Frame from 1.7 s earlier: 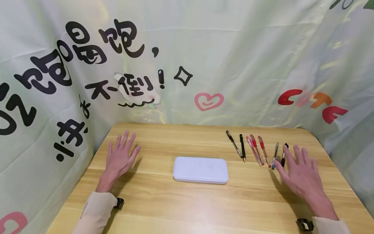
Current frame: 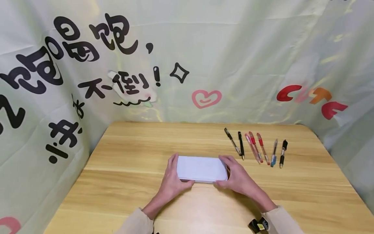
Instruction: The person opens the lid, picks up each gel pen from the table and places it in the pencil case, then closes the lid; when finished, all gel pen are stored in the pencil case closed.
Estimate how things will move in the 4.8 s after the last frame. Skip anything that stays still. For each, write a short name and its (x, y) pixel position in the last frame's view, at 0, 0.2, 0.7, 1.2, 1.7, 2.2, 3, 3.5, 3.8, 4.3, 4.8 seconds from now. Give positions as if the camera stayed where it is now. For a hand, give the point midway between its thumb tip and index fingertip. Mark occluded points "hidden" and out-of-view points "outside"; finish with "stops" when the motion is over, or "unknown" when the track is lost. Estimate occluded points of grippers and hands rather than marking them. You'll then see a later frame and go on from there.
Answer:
pale lavender pencil case: (202, 169) (202, 169) (201, 169) (202, 169) (199, 169) (199, 165) (200, 160) stops
right hand: (220, 170) (219, 170) (218, 170) (220, 169) (223, 165) (228, 147) (228, 145) (227, 148) (227, 149) (226, 150) (237, 149)

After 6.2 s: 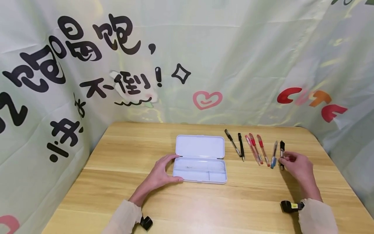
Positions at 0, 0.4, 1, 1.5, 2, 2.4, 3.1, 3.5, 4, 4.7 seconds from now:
black and white retractable pen: (282, 155) (281, 154) (263, 141) (232, 145) (209, 153) (201, 164) (199, 168) stops
right hand: (287, 158) (288, 159) (271, 146) (241, 150) (219, 158) (212, 167) (210, 168) (229, 153) (262, 144) (281, 157)

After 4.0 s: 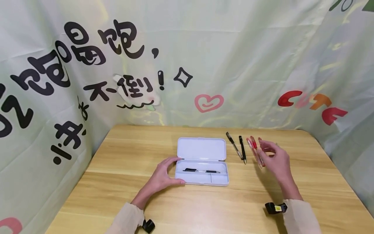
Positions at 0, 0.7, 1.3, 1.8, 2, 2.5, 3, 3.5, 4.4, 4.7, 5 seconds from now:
clear blue gel pen: (275, 156) (276, 154) (268, 150) (244, 149) (233, 153) (211, 163) (207, 168) stops
right hand: (263, 146) (282, 159) (274, 153) (249, 152) (236, 155) (216, 166) (212, 169) (221, 160) (272, 153) (272, 159) (272, 157)

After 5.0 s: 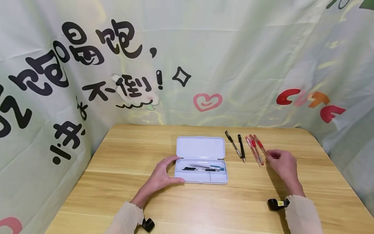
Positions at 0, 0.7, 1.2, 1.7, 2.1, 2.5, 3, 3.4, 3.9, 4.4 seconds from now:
clear gel pen with red grip: (263, 149) (236, 143) (215, 152) (205, 164) stops
clear gel pen with red grip: (256, 150) (256, 150) (256, 150) (256, 150) (256, 150) (256, 150) (256, 150) (256, 150) (256, 148) (242, 140)
right hand: (271, 155) (247, 150) (226, 158) (216, 166) (216, 165) (229, 153) (257, 145) (263, 153) (267, 154) (254, 147)

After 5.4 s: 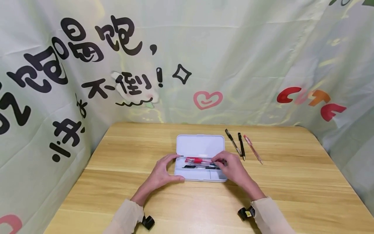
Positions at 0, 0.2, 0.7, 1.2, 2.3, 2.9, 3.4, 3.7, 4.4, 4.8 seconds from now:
pink gel pen: (253, 150) (253, 150) (253, 150) (253, 150) (252, 143) (233, 143) (212, 153) (206, 157) stops
right hand: (217, 164) (216, 165) (218, 163) (242, 146) (262, 151) (244, 150) (225, 158) (217, 161) (217, 159) (234, 148)

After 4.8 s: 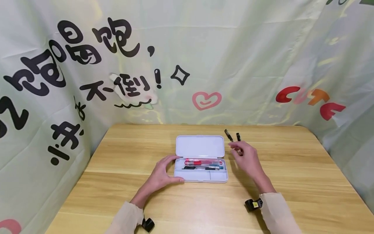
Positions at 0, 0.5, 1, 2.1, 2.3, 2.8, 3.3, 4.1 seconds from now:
solid black gel pen: (239, 138) (239, 138) (238, 147) (213, 145) (203, 154) (200, 167) stops
right hand: (234, 148) (248, 150) (246, 154) (228, 153) (219, 160) (215, 169) (218, 165) (241, 153)

